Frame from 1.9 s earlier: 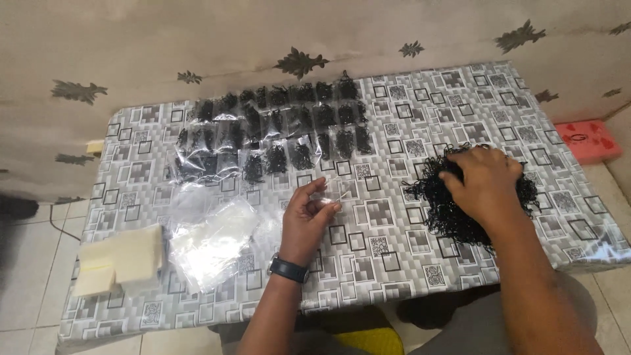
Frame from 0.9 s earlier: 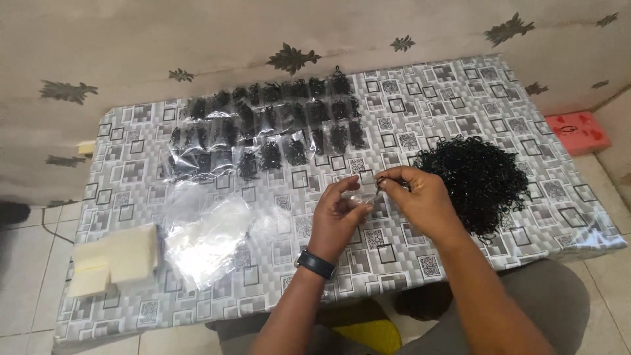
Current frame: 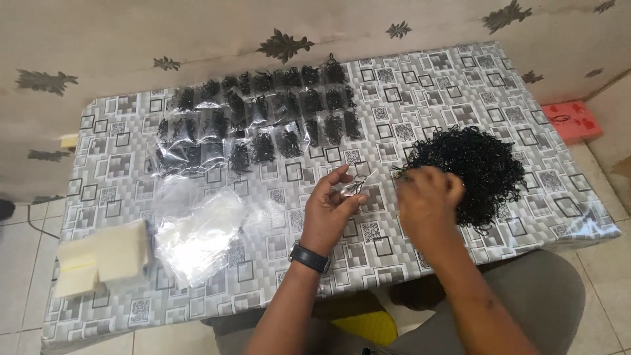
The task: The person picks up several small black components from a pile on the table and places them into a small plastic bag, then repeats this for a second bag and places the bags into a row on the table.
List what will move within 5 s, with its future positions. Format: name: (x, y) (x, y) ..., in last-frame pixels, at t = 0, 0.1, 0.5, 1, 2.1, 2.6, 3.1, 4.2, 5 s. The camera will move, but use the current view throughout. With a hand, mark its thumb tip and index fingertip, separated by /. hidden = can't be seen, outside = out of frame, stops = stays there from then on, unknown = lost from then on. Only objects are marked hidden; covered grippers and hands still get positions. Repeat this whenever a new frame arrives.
small clear plastic bag: (350, 187) (350, 187) (351, 188) (358, 189) (358, 192) (365, 192) (367, 194) (368, 197) (360, 193)
small bunch of black loops: hidden hidden hidden (378, 178) (369, 184) (372, 184) (371, 189) (371, 196) (361, 192)
left hand: (363, 199)/(345, 167) (363, 199)/(345, 167) (365, 201)/(347, 168) (371, 204)/(353, 169) (374, 206)/(353, 167) (371, 206)/(361, 177) (371, 207)/(363, 178) (369, 207)/(364, 177) (362, 200)/(357, 174)
right hand: (399, 195)/(398, 188) (420, 186)/(423, 173) (435, 171)/(435, 166) (385, 183)/(381, 174) (376, 177)/(369, 173) (379, 173)/(369, 167) (376, 176)/(368, 174) (381, 178)/(376, 180) (390, 193)/(390, 179)

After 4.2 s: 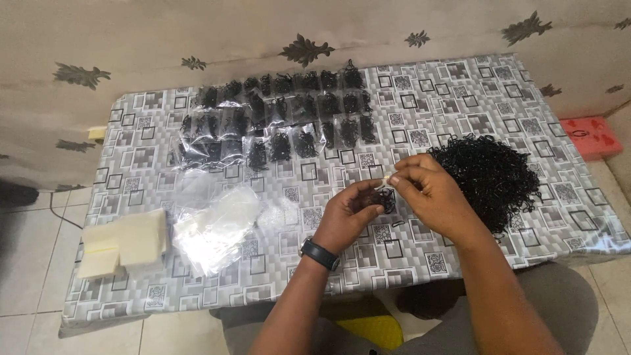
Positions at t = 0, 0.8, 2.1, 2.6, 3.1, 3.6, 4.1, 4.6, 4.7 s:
small clear plastic bag: (382, 199) (373, 195) (370, 198) (370, 197) (367, 195) (361, 190) stops
small bunch of black loops: (385, 199) (375, 194) (370, 198) (370, 197) (367, 195) (361, 190) stops
left hand: (382, 209)/(378, 180) (375, 203)/(372, 177) (372, 211)/(374, 174) (372, 210)/(375, 171) (370, 209)/(370, 170) (364, 205)/(357, 168) stops
right hand: (395, 182)/(390, 183) (403, 197)/(404, 183) (396, 181)/(389, 178) (398, 186)/(388, 175) (388, 208)/(391, 175) (419, 194)/(428, 176) (411, 182)/(413, 176) (460, 183)/(468, 175) (463, 192)/(476, 180)

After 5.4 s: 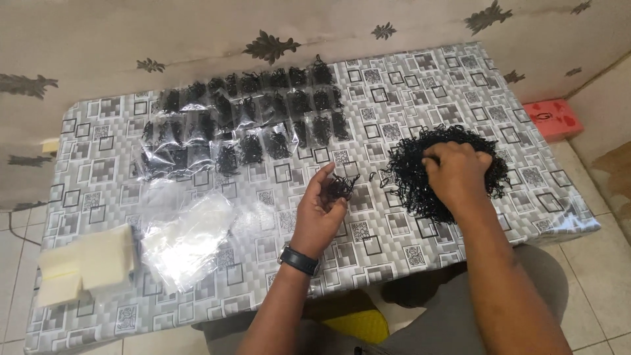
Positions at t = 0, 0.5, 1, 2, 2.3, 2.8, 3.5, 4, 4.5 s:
small clear plastic bag: (337, 188) (337, 189) (343, 192) (343, 192) (349, 193) (346, 193) (352, 198) stops
left hand: (340, 205)/(330, 165) (340, 204)/(330, 164) (345, 209)/(341, 168) (350, 207)/(341, 168) (355, 209)/(349, 169) (353, 209)/(345, 169) (360, 211)/(356, 182) (360, 213)/(358, 179) (356, 203)/(354, 182)
right hand: (430, 162)/(428, 155) (419, 176)/(416, 170) (397, 170)/(395, 160) (395, 181)/(391, 177) (381, 172)/(380, 163) (390, 170)/(382, 161) (391, 174)/(391, 164) (376, 177)/(365, 172) (393, 187)/(387, 171)

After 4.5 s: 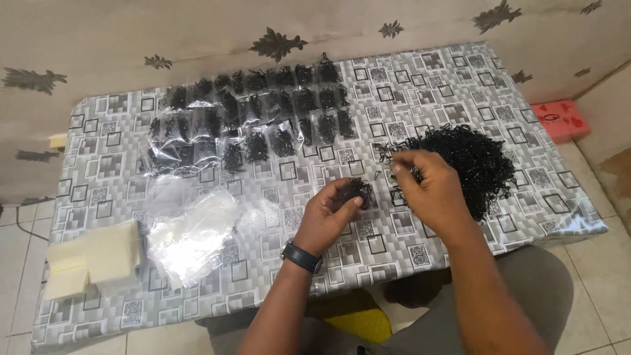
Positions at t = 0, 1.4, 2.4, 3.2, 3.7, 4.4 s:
small clear plastic bag: (354, 194) (359, 199) (355, 196) (357, 196) (354, 194) (284, 177)
left hand: (360, 202)/(358, 180) (367, 213)/(364, 179) (365, 206)/(358, 178) (364, 209)/(357, 178) (363, 206)/(357, 176) (291, 179)/(285, 168)
right hand: (397, 186)/(391, 170) (380, 181)/(364, 177) (399, 192)/(397, 188) (385, 187)/(371, 175) (386, 193)/(367, 175) (369, 205)/(364, 195)

